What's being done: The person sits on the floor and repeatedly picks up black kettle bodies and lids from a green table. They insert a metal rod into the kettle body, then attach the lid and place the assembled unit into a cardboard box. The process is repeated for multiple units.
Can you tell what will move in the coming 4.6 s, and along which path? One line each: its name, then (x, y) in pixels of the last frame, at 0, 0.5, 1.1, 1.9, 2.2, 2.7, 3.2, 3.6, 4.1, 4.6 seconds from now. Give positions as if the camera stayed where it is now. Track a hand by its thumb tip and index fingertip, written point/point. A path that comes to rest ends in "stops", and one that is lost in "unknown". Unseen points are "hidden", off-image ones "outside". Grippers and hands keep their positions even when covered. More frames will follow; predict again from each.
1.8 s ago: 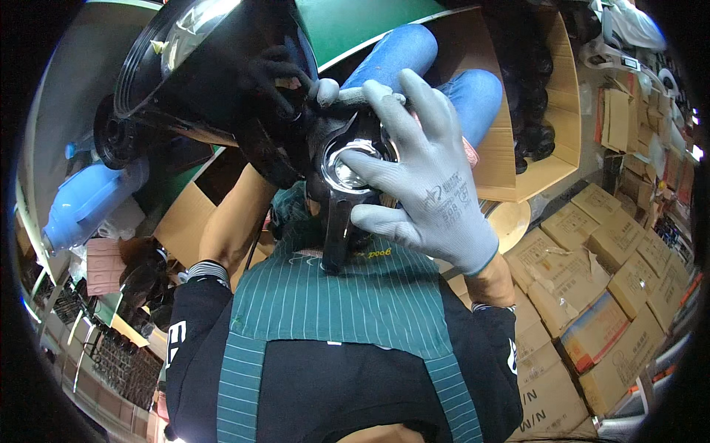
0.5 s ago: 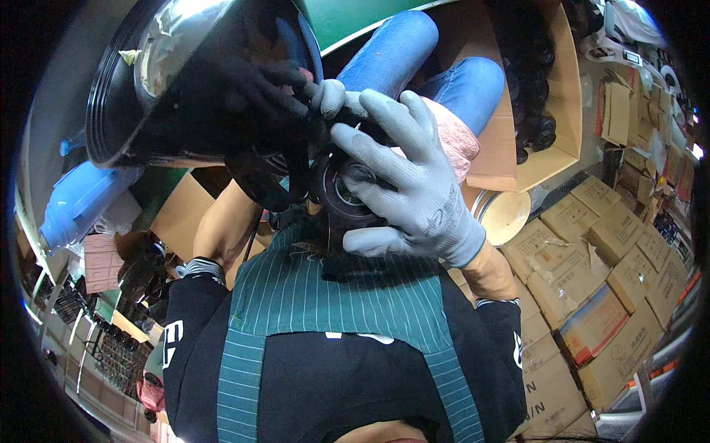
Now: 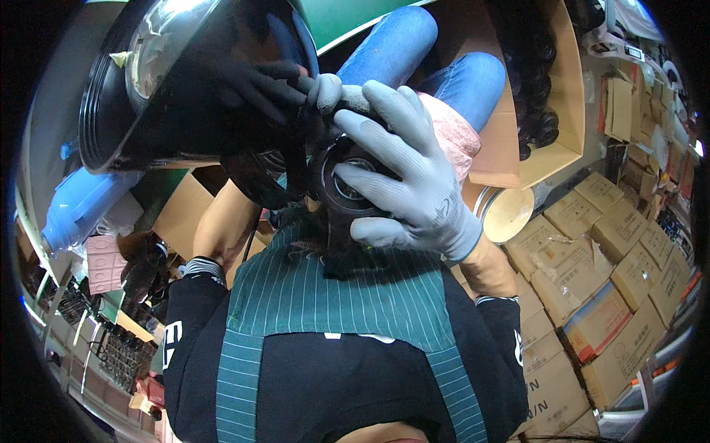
black kettle body with silver liner: (197, 94) (191, 100) (195, 68) (214, 79) (246, 70) (296, 70) (321, 108) (331, 111) (351, 110) (401, 107)
black kettle with spout and handle: (349, 186) (347, 188) (349, 144) hidden hidden hidden hidden hidden hidden hidden
round black base lid: hidden hidden outside outside outside (399, 41) (416, 127) (420, 128) (428, 108) (460, 96)
left hand: (286, 98)/(301, 88) (277, 97)/(290, 109) (259, 76)/(288, 74) (236, 93)/(249, 81) (252, 97)/(265, 85) (251, 78)/(280, 56) (279, 113)/(286, 85) (292, 114)/(301, 87) (281, 106)/(293, 82) (325, 80)/(331, 48)
right hand: (349, 253)/(349, 175) (363, 236)/(356, 189) (366, 193)/(368, 135) outside outside (432, 83)/outside (438, 197)/(515, 99) (431, 224)/(549, 96) (437, 206)/(489, 70) (536, 158)/(515, 67)

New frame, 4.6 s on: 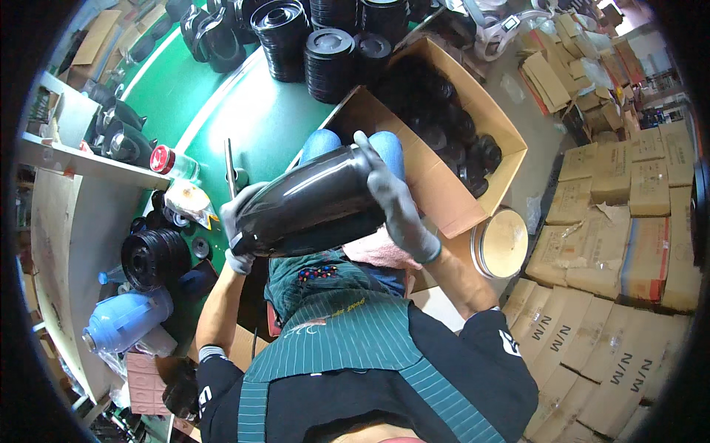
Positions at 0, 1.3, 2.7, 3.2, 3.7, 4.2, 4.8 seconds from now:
black kettle body with silver liner: (311, 203) (310, 216) (386, 220) (394, 221) (396, 232) (375, 204) (352, 229)
round black base lid: (372, 177) (379, 198) hidden hidden hidden (406, 177) (354, 201)
metal T-handle wrench: (232, 172) (232, 172) (232, 172) (232, 172) (232, 172) (232, 172) (322, 144)
left hand: (270, 207)/(268, 186) (273, 213)/(276, 193) (319, 231)/(324, 171) (373, 279)/(377, 233) (360, 270)/(368, 246) (324, 267)/(326, 249) (305, 166)/(310, 140)
right hand: (377, 179)/(358, 137) (380, 210)/(370, 157) (402, 206)/(391, 185) (394, 214)/(401, 182) (411, 225)/(412, 197) (393, 180)/(394, 150) (417, 153)/(389, 141)

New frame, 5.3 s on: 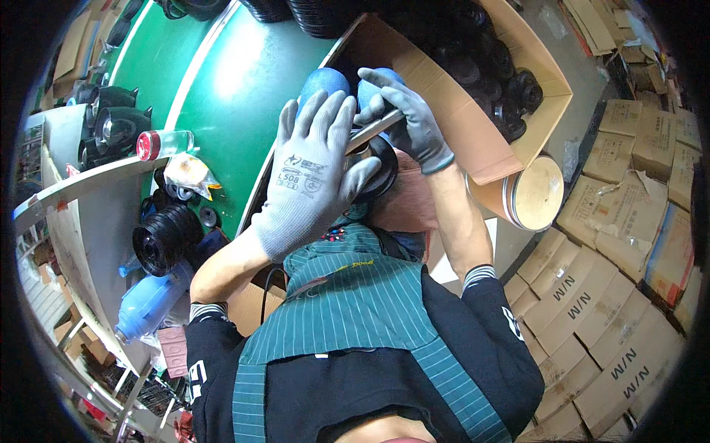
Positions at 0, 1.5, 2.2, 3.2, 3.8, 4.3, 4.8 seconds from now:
metal T-handle wrench: (361, 137) (337, 188) (328, 154) (326, 181) (345, 167) (337, 184) (320, 156)
left hand: (358, 156)/(347, 97) (353, 183)/(323, 173) (354, 166)/(309, 163) (317, 175)/(330, 138) (351, 178)/(327, 157) (344, 195)/(344, 165) (333, 130)/(352, 127)
right hand: (389, 91)/(365, 77) (393, 62)/(322, 63) (305, 122)/(308, 120) (349, 150)/(365, 156) (423, 102)/(390, 114) (418, 167)/(405, 212) (380, 245)/(391, 226)

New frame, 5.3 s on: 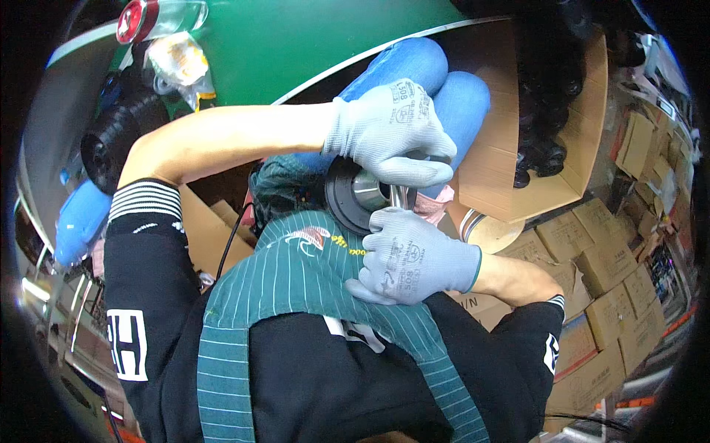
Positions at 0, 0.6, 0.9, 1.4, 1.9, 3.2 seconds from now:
black kettle body with silver liner: (349, 202) (349, 202) (374, 192) (372, 225) stops
round black base lid: (364, 194) (364, 194) (395, 168) (391, 218) stops
metal T-handle wrench: (397, 190) (433, 162) (359, 37) (405, 135) (408, 164) (382, 172)
left hand: (443, 179)/(417, 163) (472, 127)/(451, 125) (349, 14)/(373, 56) (385, 163)/(392, 130) (394, 193)/(388, 153) (352, 168)/(382, 140)
right hand: (356, 286)/(390, 275) (429, 227)/(477, 184) (362, 211)/(403, 168) (406, 251)/(462, 182) (468, 130)/(424, 108) (439, 229)/(422, 235)

